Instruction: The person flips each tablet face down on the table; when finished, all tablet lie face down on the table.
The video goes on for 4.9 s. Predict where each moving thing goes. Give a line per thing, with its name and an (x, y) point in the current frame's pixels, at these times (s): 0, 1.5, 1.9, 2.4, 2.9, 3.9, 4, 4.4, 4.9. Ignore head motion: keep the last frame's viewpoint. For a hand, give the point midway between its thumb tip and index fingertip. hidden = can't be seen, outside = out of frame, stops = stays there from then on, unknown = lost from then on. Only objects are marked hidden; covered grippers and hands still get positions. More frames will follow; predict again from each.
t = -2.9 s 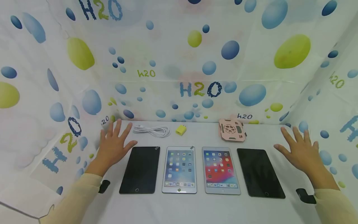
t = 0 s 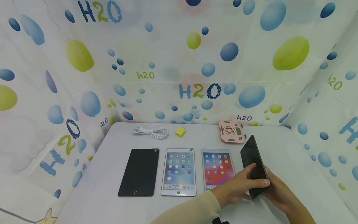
large dark gray tablet: (255, 166) (266, 168) (263, 169) (260, 171) stops
left hand: (257, 172) (252, 176) (246, 181) (243, 179) (245, 176) (231, 172) (222, 167) (206, 164) (203, 167)

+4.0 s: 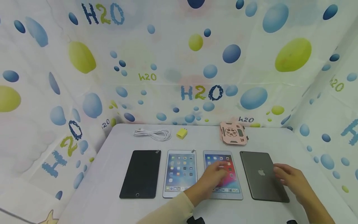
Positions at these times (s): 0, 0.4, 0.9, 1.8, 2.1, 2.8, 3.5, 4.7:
gold tablet with red wallpaper: (222, 174) (222, 174) (222, 174) (223, 174) (224, 173) (221, 173) (215, 174) (221, 172)
left hand: (224, 169) (208, 165) (205, 168) (205, 170) (207, 170) (214, 167) (212, 165) (202, 170)
right hand: (270, 165) (246, 165) (240, 169) (237, 169) (236, 168) (224, 167) (213, 171) (234, 170)

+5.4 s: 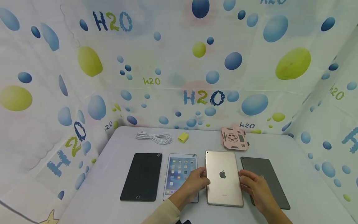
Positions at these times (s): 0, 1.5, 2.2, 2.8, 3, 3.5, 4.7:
left hand: (204, 175) (209, 171) (207, 173) (173, 168) (166, 169) stops
right hand: (236, 173) (234, 172) (233, 172) (225, 168) (214, 169) (200, 172) (196, 172)

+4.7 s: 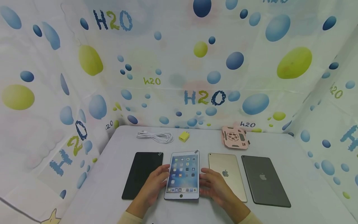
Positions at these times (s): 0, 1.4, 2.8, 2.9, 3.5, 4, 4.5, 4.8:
gold tablet with blue wallpaper: (183, 175) (173, 169) (176, 166) (178, 166) (181, 169) (185, 170) stops
left hand: (165, 169) (171, 160) (160, 160) (161, 161) (164, 168) (168, 171) stops
right hand: (197, 172) (171, 166) (189, 162) (191, 162) (195, 163) (198, 164) stops

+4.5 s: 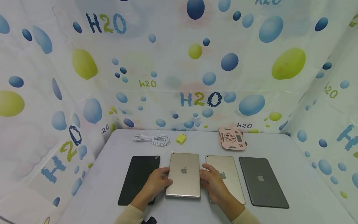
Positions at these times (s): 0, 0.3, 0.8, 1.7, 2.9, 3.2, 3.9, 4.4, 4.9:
left hand: (167, 175) (167, 175) (169, 174) (144, 168) (125, 171) (124, 170) (128, 170) (134, 171) (135, 176)
right hand: (197, 167) (197, 169) (197, 169) (194, 168) (152, 174) (153, 174) (148, 169) (141, 168) (136, 169)

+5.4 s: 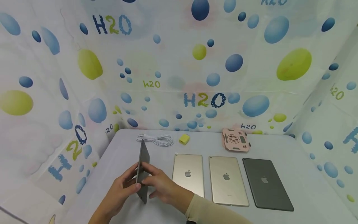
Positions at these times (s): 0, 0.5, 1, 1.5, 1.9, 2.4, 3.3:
left hand: (135, 172) (129, 167) (124, 168) (124, 173) (126, 174) (128, 180) (130, 179)
right hand: (136, 172) (148, 172) (157, 167) (158, 165) (154, 170) (151, 179) (154, 172)

